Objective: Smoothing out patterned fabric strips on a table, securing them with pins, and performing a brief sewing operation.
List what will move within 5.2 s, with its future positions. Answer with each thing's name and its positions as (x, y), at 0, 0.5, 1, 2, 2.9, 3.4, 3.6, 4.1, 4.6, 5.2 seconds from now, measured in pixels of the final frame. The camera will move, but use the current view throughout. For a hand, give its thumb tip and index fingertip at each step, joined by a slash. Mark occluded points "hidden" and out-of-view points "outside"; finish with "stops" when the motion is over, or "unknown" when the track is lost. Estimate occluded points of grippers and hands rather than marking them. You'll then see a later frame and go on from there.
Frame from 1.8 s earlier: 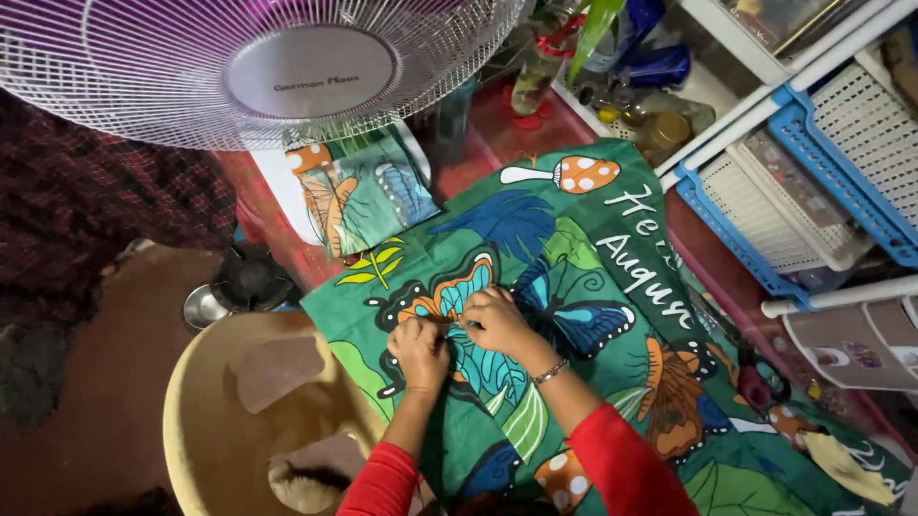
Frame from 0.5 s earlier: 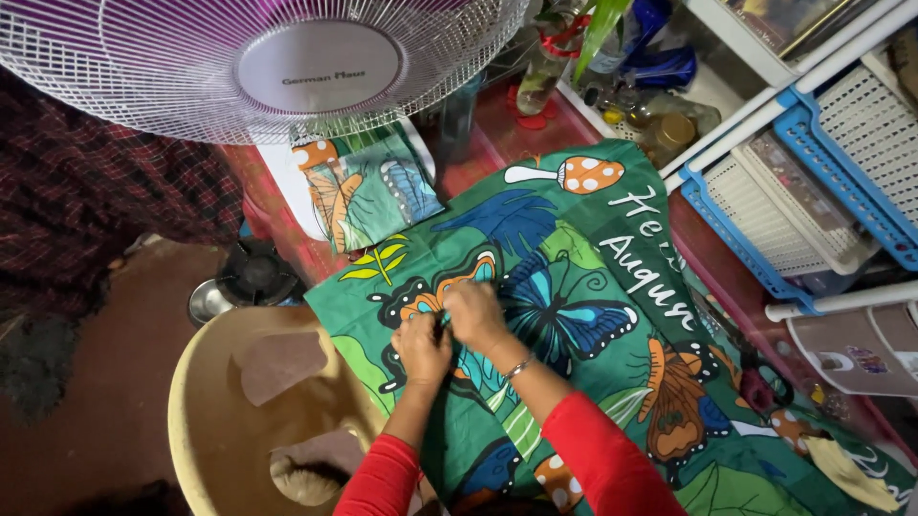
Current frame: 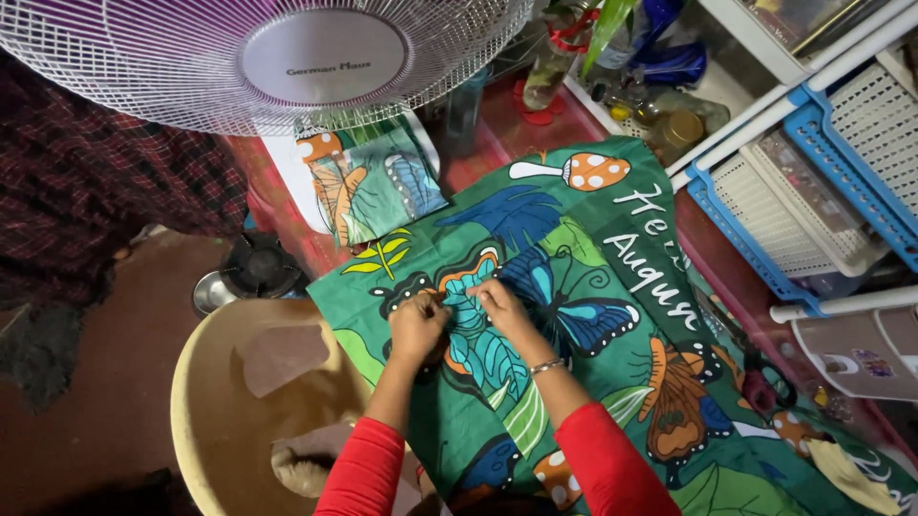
folded green butterfly-print fabric strip: (624, 407) (622, 406) (619, 414) (631, 445) (632, 451) (621, 427) stops
left hand: (449, 312)/(437, 315) (443, 311)/(421, 297) (442, 316)/(441, 299) (445, 317)/(444, 308) (453, 322)/(453, 324) (451, 348)/(445, 328) stops
right hand: (477, 292)/(474, 293) (469, 290)/(466, 285) (554, 391)/(543, 378) outside outside unknown

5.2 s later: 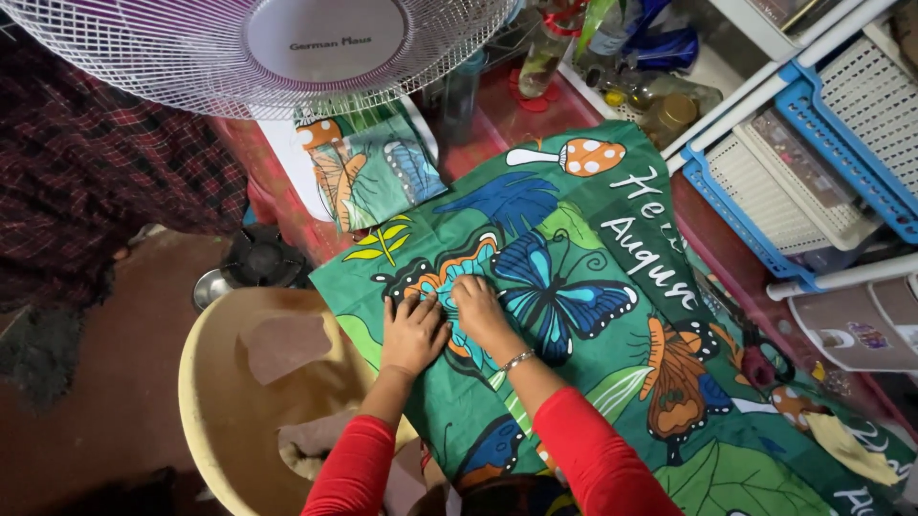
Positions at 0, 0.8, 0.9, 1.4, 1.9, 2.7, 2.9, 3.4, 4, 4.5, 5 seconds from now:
left hand: (450, 322)/(443, 304) (451, 322)/(443, 302) (452, 322)/(443, 302) (452, 322)/(444, 304) (450, 322)/(444, 305) (455, 330)/(449, 297) (494, 350)/(491, 306) (513, 361)/(506, 316) (517, 397)/(517, 346) (481, 343)/(476, 312) (544, 234)/(547, 206)
right hand: (451, 296)/(455, 297) (449, 284)/(448, 285) (449, 286)/(448, 288) (446, 289)/(444, 291) (449, 301)/(443, 289) (484, 297)/(497, 263) (516, 365)/(530, 331) outside/(713, 494) outside outside (638, 396)/(666, 372)

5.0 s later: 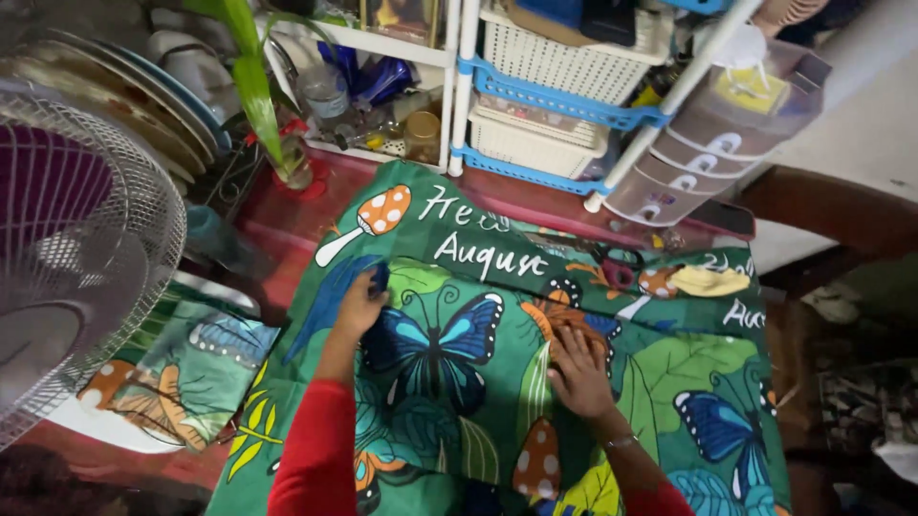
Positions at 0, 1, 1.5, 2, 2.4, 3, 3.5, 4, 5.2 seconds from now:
folded green butterfly-print fabric strip: (544, 386) (534, 370) (506, 356) (506, 356) (506, 356) (506, 356) (508, 367) (509, 368) (521, 363)
left hand: (391, 292)/(378, 266) (378, 314)/(371, 292) (411, 403)/(382, 368) (382, 351)/(365, 332) (417, 353)/(385, 325) (436, 341)/(411, 314) (434, 340)/(412, 313) (434, 340)/(410, 311) (416, 338)/(385, 312)
right hand: (547, 370)/(553, 335) (429, 353)/(423, 318) (385, 345)/(377, 311) (388, 345)/(377, 308) (402, 309)/(384, 286) (411, 311)/(412, 306) (395, 308)/(395, 308) (381, 305)/(382, 298) (379, 300)/(379, 294)

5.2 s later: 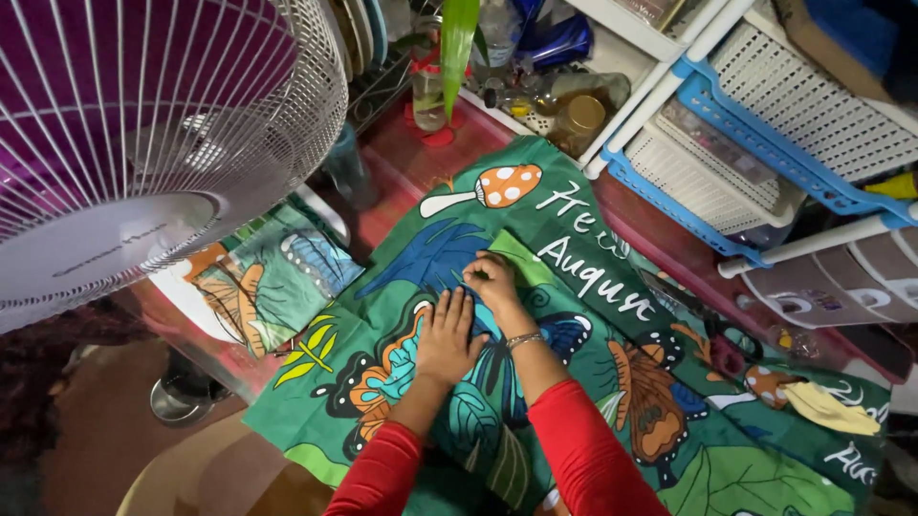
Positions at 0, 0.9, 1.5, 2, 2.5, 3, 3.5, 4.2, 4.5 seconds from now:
right hand: (462, 274)/(464, 268) (470, 296)/(474, 296) (470, 281)/(468, 279) (466, 284)/(467, 278) (463, 296)/(468, 297) (467, 279)/(470, 278) (465, 281)/(462, 281) (464, 291)/(465, 284) (473, 296)/(465, 284)

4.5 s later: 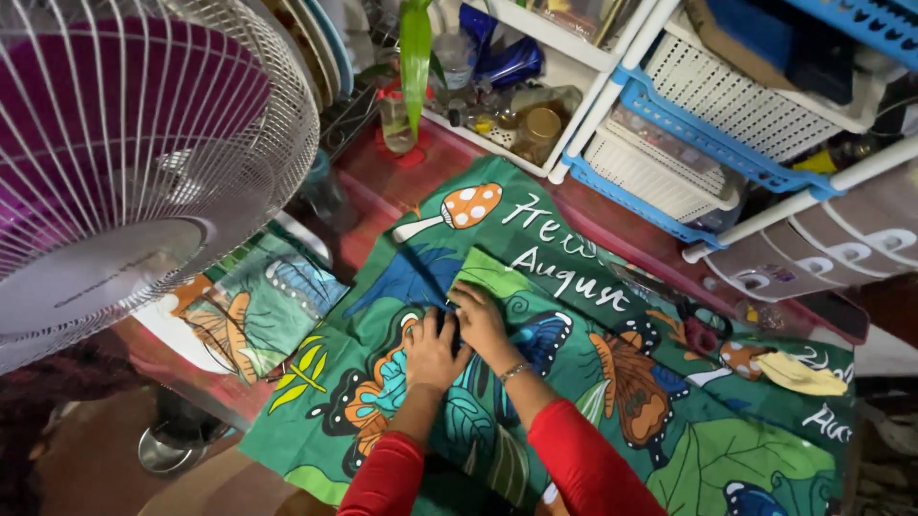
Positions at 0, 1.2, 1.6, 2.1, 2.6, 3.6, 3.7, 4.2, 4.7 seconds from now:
folded green butterfly-print fabric strip: (590, 410) (577, 427) stops
large green butterfly fabric with Hello August lettering: (559, 398) (541, 407) stops
left hand: (470, 346)/(452, 313) (480, 350)/(463, 313) (595, 452)/(576, 408) (643, 514)/(615, 459) outside outside outside outside outside
right hand: (455, 307)/(446, 295) (627, 454)/(643, 421) (691, 507)/(710, 469) outside outside outside/(785, 502) outside outside outside

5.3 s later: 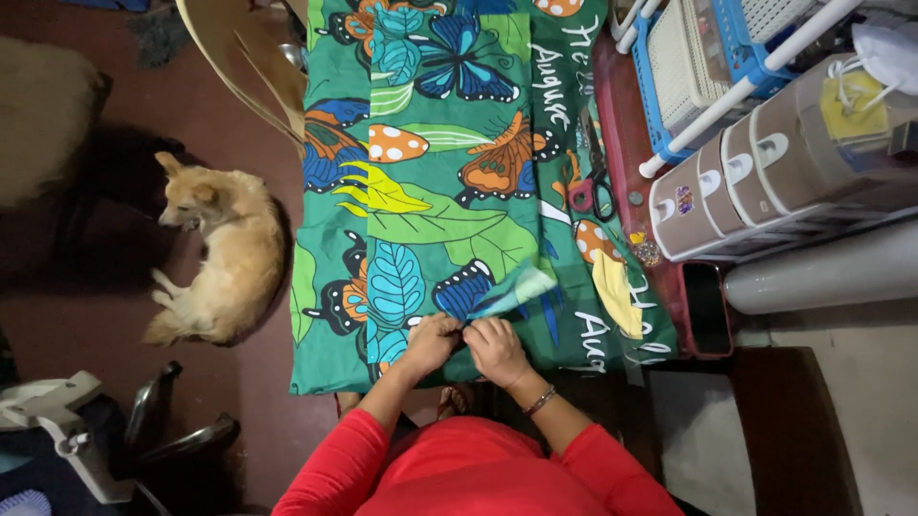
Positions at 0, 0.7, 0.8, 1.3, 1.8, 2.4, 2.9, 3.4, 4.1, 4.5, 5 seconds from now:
left hand: (459, 334)/(465, 330) (464, 333)/(469, 334) (463, 334)/(470, 333) (463, 334)/(472, 328) (483, 372)/(484, 343) (362, 347)/(340, 325) (297, 363)/(291, 366) (429, 352)/(418, 313) (469, 376)/(462, 332) (450, 348)/(442, 309) (440, 339)/(431, 301)
right hand: (469, 335)/(464, 332) (469, 339)/(468, 337) (468, 340)/(467, 337) (471, 345)/(470, 346) (509, 330)/(509, 332) (547, 335)/(546, 337) (539, 349)/(542, 351) (425, 342)/(420, 336) (573, 309)/(575, 310) (542, 302)/(545, 292) (557, 332)/(556, 337)

